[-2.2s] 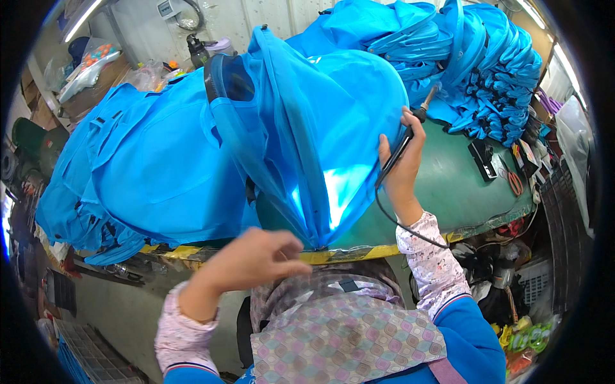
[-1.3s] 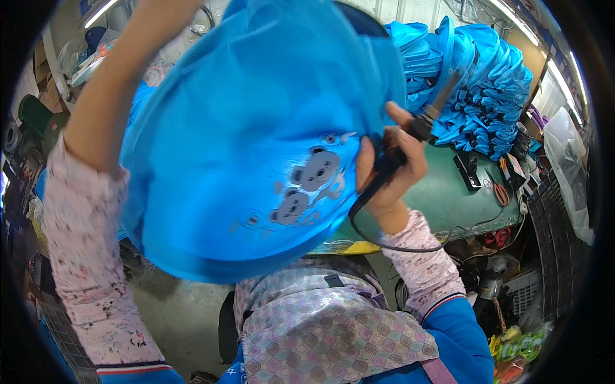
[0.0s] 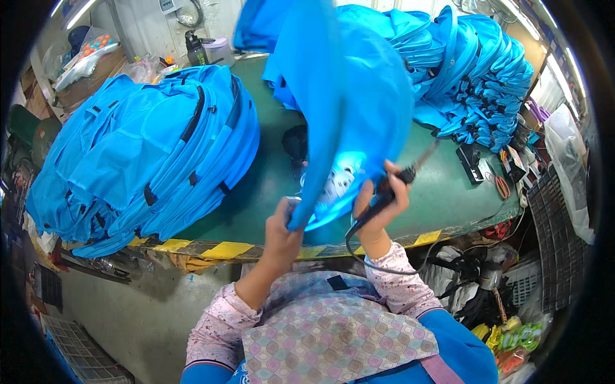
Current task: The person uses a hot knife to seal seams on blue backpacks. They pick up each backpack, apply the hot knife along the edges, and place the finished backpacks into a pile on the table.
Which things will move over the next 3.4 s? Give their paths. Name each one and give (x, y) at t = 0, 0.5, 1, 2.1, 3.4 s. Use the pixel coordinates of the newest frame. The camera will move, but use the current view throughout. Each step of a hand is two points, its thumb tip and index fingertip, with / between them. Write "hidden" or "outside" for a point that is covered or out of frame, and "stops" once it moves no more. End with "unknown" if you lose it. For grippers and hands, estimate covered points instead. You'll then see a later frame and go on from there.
black corded hot knife: (392, 190) (384, 237) (345, 253) (334, 246) (406, 112)
blue fabric backpack with bear print: (332, 110) (313, 129) (313, 131) (331, 135) (353, 68)
left hand: (310, 215)/(301, 205) (311, 205)/(306, 195) (308, 205)/(301, 193) (301, 205)/(298, 202) (346, 192)/(342, 159)
right hand: (365, 180)/(392, 178) (355, 222)/(364, 206) (333, 241)/(333, 233) (322, 246)/(323, 228) (372, 119)/(405, 94)

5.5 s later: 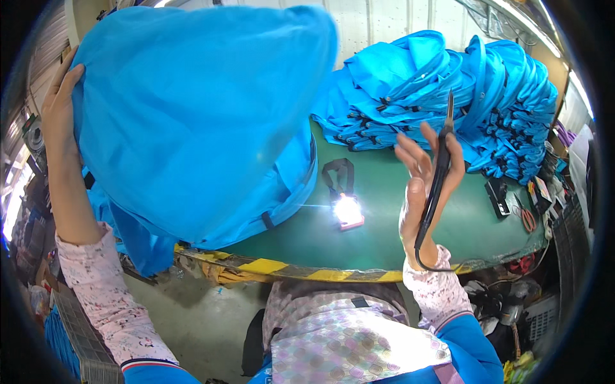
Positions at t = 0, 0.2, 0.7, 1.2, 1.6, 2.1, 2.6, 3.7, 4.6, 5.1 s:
black corded hot knife: (443, 158) (454, 155) (424, 159) (418, 159) (405, 252) (380, 260) (388, 211) (393, 213) (411, 236) (425, 175)
blue fabric backpack with bear print: (202, 120) (296, 149) (326, 167) (342, 166) (336, 169) (340, 170) (341, 173) (347, 178) (350, 176) (357, 168)
left hand: (85, 64)/(82, 51) (166, 89)/(153, 72) (309, 252)/(297, 236) (351, 215)/(348, 214) (358, 226)/(353, 222) (358, 223)/(354, 217) (350, 225)/(347, 214) (355, 226)/(351, 216) (356, 225)/(352, 218) (325, 102)/(313, 104)
right hand: (412, 182)/(452, 141) (397, 149)/(468, 120) (405, 145)/(431, 131) (398, 148)/(423, 136) (391, 243)/(398, 232) (372, 252)/(375, 243) (370, 218)/(377, 206) (377, 218)/(386, 204) (396, 233)/(401, 221) (406, 174)/(421, 160)

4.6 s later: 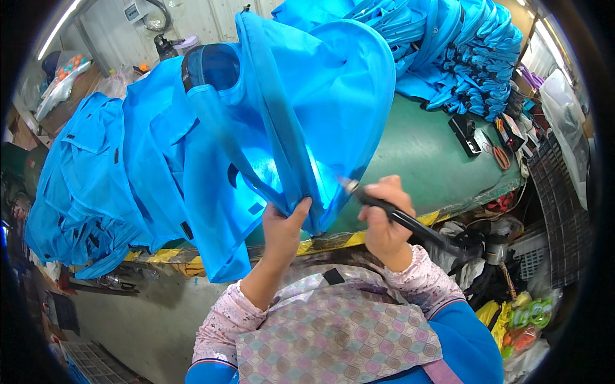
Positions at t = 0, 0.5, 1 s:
black corded hot knife: (386, 208) (393, 118) (517, 116)
blue fabric backpack with bear print: (283, 134) (281, 124) (240, 92)
left hand: (306, 198)/(300, 189) (228, 41)/(217, 50) unknown
right hand: (363, 206)/(368, 189) (364, 119)/(385, 95) (459, 71)/(538, 77)

